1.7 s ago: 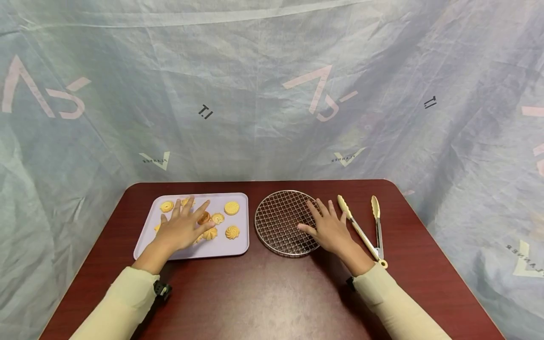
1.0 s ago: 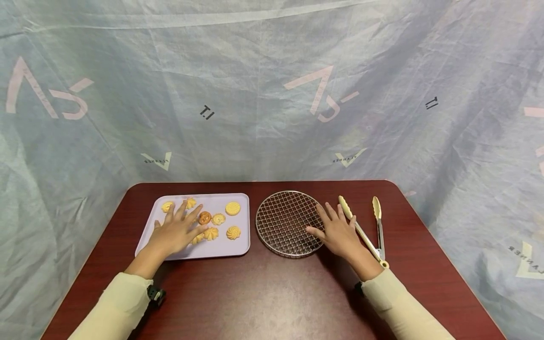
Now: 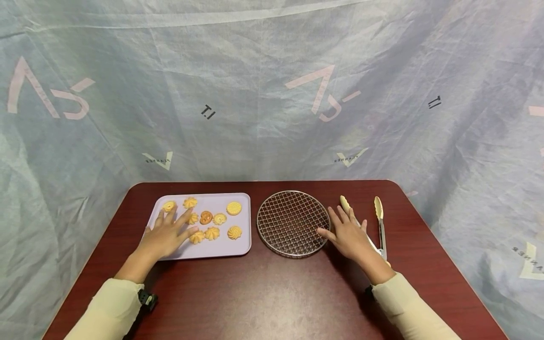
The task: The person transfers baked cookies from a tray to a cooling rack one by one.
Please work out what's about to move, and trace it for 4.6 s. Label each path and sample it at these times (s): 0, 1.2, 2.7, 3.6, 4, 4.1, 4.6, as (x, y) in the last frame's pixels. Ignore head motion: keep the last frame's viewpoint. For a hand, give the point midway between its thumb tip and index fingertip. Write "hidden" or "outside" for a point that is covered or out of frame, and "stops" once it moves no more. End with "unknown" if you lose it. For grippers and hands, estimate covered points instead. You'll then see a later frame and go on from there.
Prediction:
left hand: (194, 218) (176, 224) (153, 231) stops
right hand: (325, 218) (342, 220) (370, 228) (374, 227) (372, 230) (371, 230) (374, 225)

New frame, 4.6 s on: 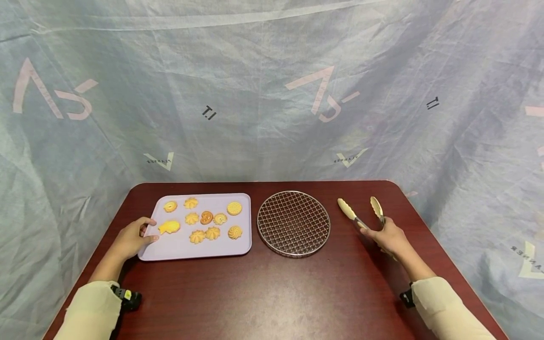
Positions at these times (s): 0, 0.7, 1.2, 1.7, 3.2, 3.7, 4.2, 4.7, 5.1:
metal tongs with cream tips: (373, 230) (370, 230) (365, 228) (362, 229) (342, 228) (335, 228) (327, 229) (320, 230) (314, 230)
right hand: (373, 225) (369, 223) (363, 221) (358, 221) (337, 222) (331, 222) (322, 224) (316, 224) (308, 227)

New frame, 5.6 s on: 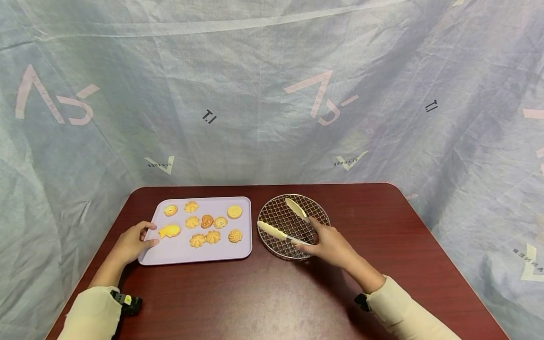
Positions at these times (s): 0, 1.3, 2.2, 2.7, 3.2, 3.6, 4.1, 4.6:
metal tongs with cream tips: (308, 235) (291, 242) (279, 244) (275, 244) (271, 243) stops
right hand: (303, 232) (287, 239) (275, 242) (269, 243) (265, 243) stops

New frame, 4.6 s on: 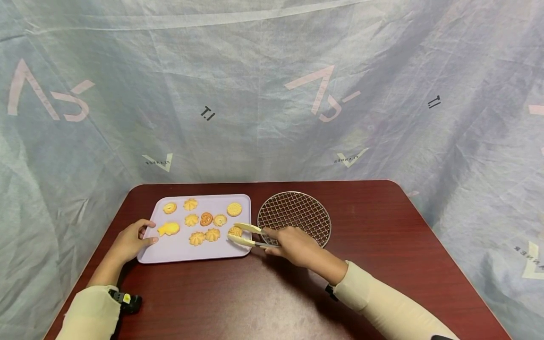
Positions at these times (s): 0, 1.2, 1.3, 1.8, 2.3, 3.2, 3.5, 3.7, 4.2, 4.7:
metal tongs with cream tips: (271, 240) (281, 233) (283, 232) (287, 230) (292, 228) (301, 226) stops
ridged shell-shaped cookie: (236, 231) (247, 221) (247, 220) (253, 217) (259, 214) (270, 209) (273, 208) stops
right hand: (264, 242) (275, 232) (277, 232) (282, 229) (288, 227) (296, 222) (298, 221) stops

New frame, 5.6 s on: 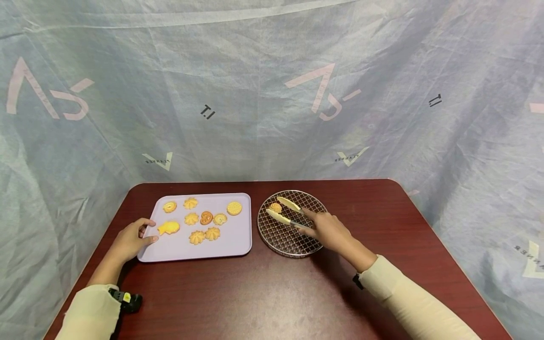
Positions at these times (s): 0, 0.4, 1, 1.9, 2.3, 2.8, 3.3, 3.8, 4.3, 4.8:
metal tongs with cream tips: (306, 223) (302, 222) (294, 222) (281, 221) (276, 221) (271, 220) (269, 220) (265, 220) stops
right hand: (301, 220) (298, 220) (290, 220) (275, 219) (269, 220) (264, 218) (260, 217) (257, 216) stops

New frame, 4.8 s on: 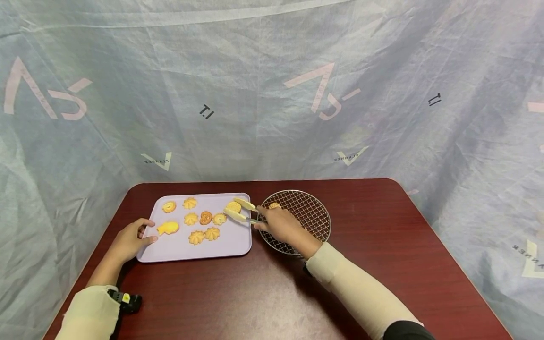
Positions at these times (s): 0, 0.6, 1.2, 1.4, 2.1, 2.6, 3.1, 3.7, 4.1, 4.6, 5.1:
metal tongs with cream tips: (264, 219) (268, 218) (274, 218) (277, 218) (286, 218) (292, 218) (301, 217) (311, 217) (315, 217) stops
plain round yellow cookie: (233, 207) (237, 206) (243, 205) (246, 205) (257, 205) (263, 203) (273, 201) (282, 200) (287, 201) stops
right hand: (255, 217) (260, 217) (266, 217) (270, 216) (280, 216) (288, 216) (296, 214) (306, 213) (311, 213) stops

